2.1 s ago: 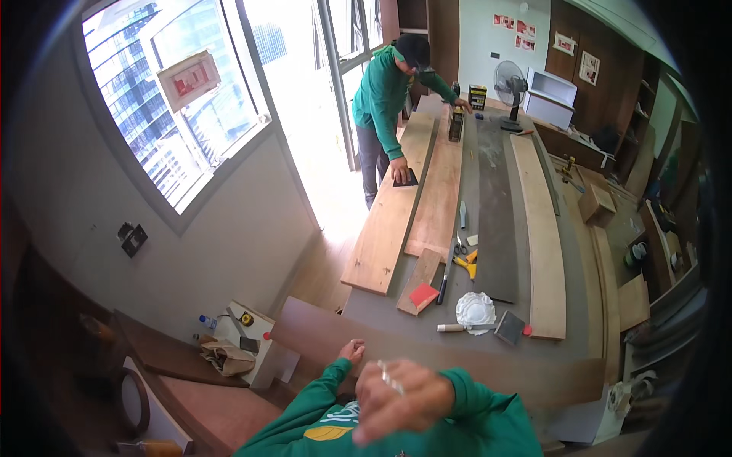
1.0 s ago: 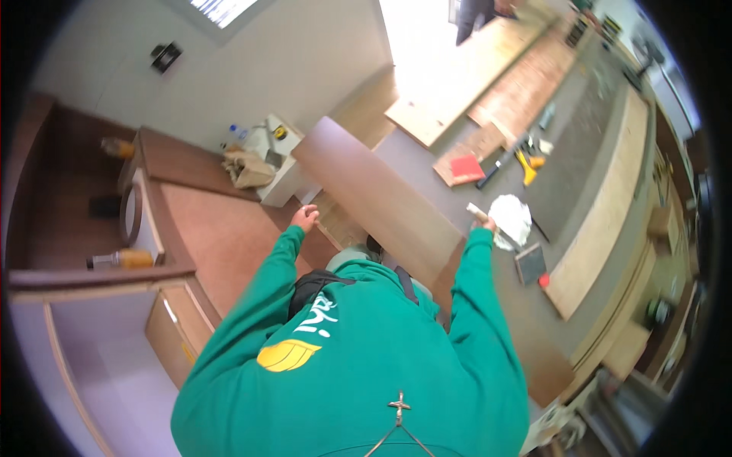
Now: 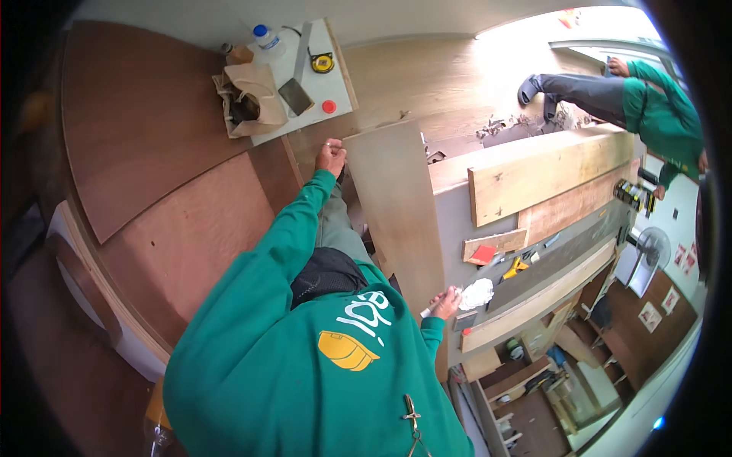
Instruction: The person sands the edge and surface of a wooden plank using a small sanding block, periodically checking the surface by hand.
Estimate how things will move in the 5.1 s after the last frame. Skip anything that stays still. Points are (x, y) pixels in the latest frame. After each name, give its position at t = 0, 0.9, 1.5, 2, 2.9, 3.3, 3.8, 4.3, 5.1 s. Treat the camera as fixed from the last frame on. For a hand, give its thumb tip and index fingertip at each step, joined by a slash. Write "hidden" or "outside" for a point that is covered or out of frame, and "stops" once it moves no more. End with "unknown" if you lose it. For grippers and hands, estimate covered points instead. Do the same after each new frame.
metal file with wooden handle: (441, 303) (359, 171) (356, 160) (355, 162) (355, 163) (357, 165) (356, 170) (364, 183) (360, 190)
left hand: (344, 151)/(341, 145) (333, 117)/(341, 128) (329, 106)/(344, 113) (330, 106)/(346, 113) (334, 106)/(353, 117) (333, 107)/(355, 116) (334, 113)/(352, 121) (338, 126)/(357, 128) (337, 141)/(352, 142)
right hand: (453, 287)/(452, 289) (376, 197)/(381, 184) (371, 187)/(367, 162) (367, 188)/(365, 163) (363, 186)/(363, 162) (362, 190)/(363, 164) (362, 198)/(361, 172) (370, 217)/(370, 189) (364, 218)/(367, 193)

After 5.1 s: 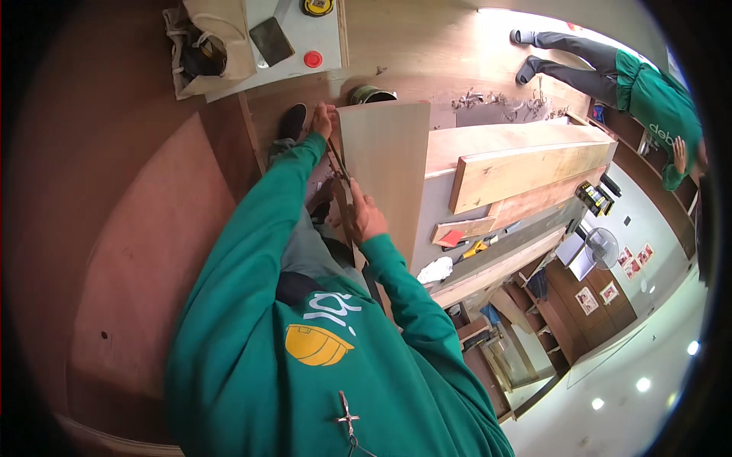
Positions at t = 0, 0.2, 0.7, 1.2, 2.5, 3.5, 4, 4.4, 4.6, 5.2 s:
metal file with wooden handle: (343, 170) (353, 186) (351, 182) (350, 158) (362, 160) (350, 198) (354, 211) (357, 218) (366, 232) (351, 212)
left hand: (319, 101)/(334, 105) (331, 109)/(349, 114) (321, 107)/(339, 109) (321, 74)/(342, 76) (335, 70)/(342, 68) (318, 111)/(330, 104) (325, 115)/(337, 111) (332, 116)/(342, 113) (368, 129)/(355, 124) (316, 98)/(321, 93)
right hand: (348, 209)/(355, 180) (356, 224)/(364, 195) (361, 222)/(364, 193) (358, 190)/(364, 158) (370, 201)/(376, 169) (357, 235)/(361, 208) (359, 245)/(364, 223) (365, 255)/(370, 232) (374, 269)/(378, 247) (361, 246)/(364, 221)

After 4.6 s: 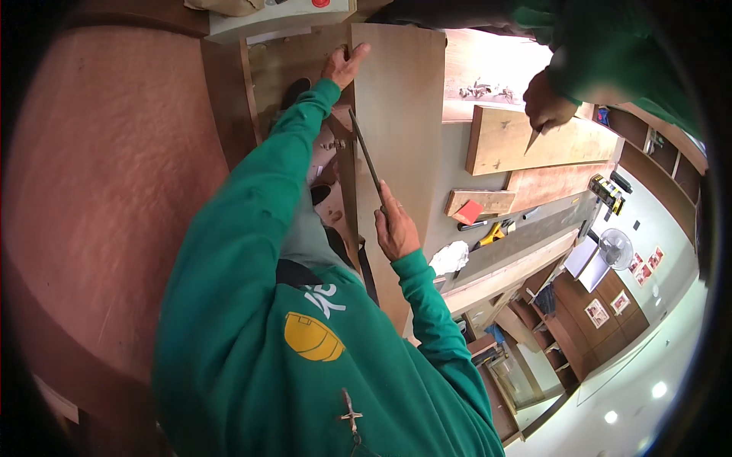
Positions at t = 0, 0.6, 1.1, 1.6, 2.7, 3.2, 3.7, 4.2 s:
metal file with wooden handle: (371, 166) (352, 128) (355, 162) (349, 162) (354, 202) (359, 210) (362, 225) (357, 224)
left hand: (370, 50)/(356, 58) (314, 32)/(320, 37) (322, 78)/(343, 78) (314, 86)/(326, 82) (320, 114)/(326, 109) (330, 135)/(331, 125) (334, 141)/(328, 129) (326, 143)/(322, 134)
right hand: (382, 217)/(386, 184) (364, 176)/(368, 140) (363, 205)/(368, 173) (360, 206)/(363, 175) (360, 234)/(364, 206) (362, 252)/(369, 227) (365, 257)/(372, 233) (361, 259)/(366, 236)

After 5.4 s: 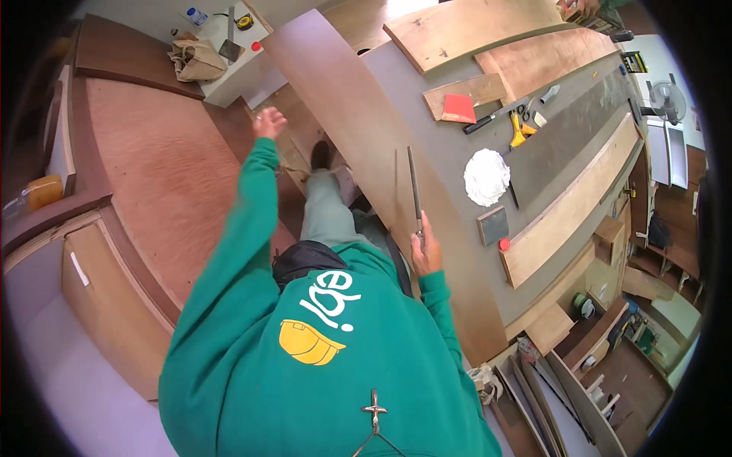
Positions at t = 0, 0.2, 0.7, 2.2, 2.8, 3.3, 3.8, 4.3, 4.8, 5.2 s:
metal file with wooden handle: (415, 197) (402, 190) (357, 173) (382, 206) (394, 222) (393, 234) (405, 249) (407, 254) (454, 273) (416, 283)
left hand: (269, 110)/(278, 110) (200, 91)/(207, 87) (321, 136)/(326, 136) (343, 157)/(342, 152) (351, 172)/(351, 166) (355, 186)/(353, 181) (363, 200)/(361, 195) (368, 200)/(367, 193) (280, 182)/(285, 177) (350, 197)/(354, 192)
right hand: (415, 234)/(425, 210) (406, 230)/(413, 204) (375, 204)/(368, 179) (396, 237)/(391, 211) (405, 252)/(400, 228) (409, 261)/(404, 239) (418, 276)/(415, 254) (420, 284)/(417, 264) (455, 305)/(462, 287) (433, 311)/(434, 294)

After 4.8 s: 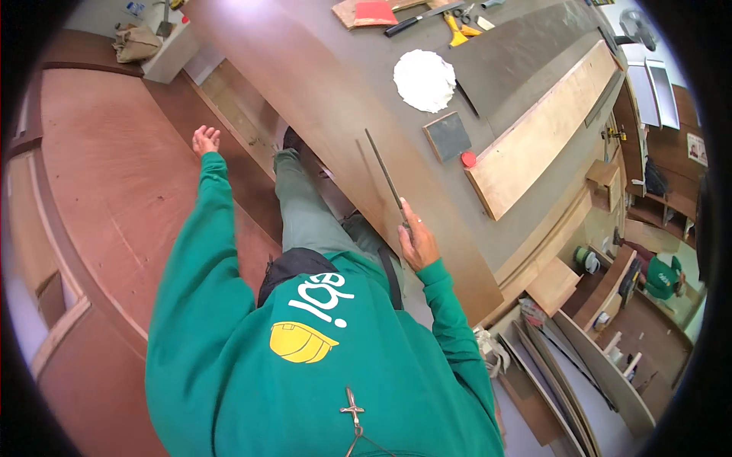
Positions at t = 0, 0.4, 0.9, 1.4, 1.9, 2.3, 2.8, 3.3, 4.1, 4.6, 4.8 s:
metal file with wooden handle: (390, 183) (340, 202) (343, 175) (341, 183) (357, 196) (360, 209) (374, 218) (371, 224) (404, 241) (470, 294) (490, 308)
left hand: (200, 129)/(208, 125) (268, 128)/(274, 124) (292, 125)/(301, 120) (293, 138)/(298, 136) (302, 142)/(304, 140) (307, 150)/(307, 148) (326, 160)/(326, 158) (328, 167)/(329, 163) (275, 179)/(278, 172) (360, 210)/(359, 209) (374, 211)/(367, 208)
right hand: (401, 230)/(404, 200) (374, 243)/(368, 216) (364, 209)/(356, 182) (363, 214)/(353, 186) (377, 229)/(367, 202) (384, 237)/(373, 212) (397, 253)/(388, 227) (397, 256)/(389, 233) (427, 276)/(423, 254) (465, 323)/(476, 307) (474, 331)/(486, 321)

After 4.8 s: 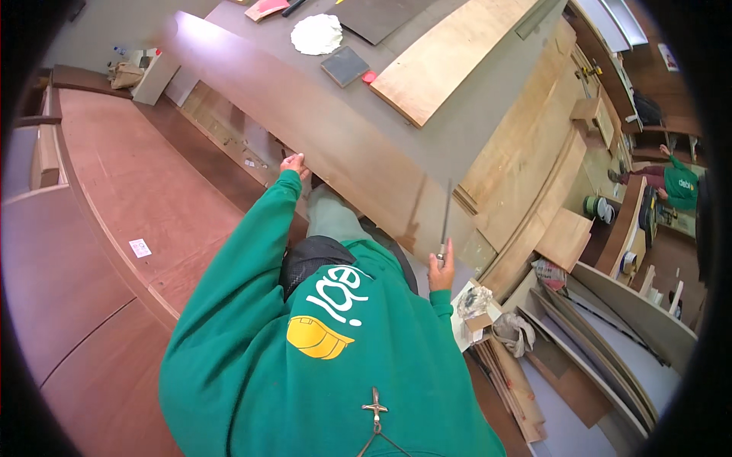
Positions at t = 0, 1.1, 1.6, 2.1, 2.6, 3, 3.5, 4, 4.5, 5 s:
metal file with wooden handle: (446, 223) hidden (475, 226) (448, 198) (415, 152) (414, 162) (422, 181) (412, 162) (412, 167) (404, 148)
left hand: (301, 152)/(298, 154) (292, 154)/(285, 153) (293, 149)/(292, 152) (299, 154)/(298, 157) (271, 147)/(271, 148) (274, 148)/(273, 148) (293, 145)/(296, 153) stops
right hand: (434, 256)/(448, 241) (451, 233)/(456, 232) (456, 235)/(465, 237) (429, 225)/(442, 222) (398, 177)/(410, 173) (394, 189)/(403, 184) (403, 212)/(412, 205) (401, 196)/(407, 187) (400, 200)/(406, 193) (393, 180)/(400, 173)

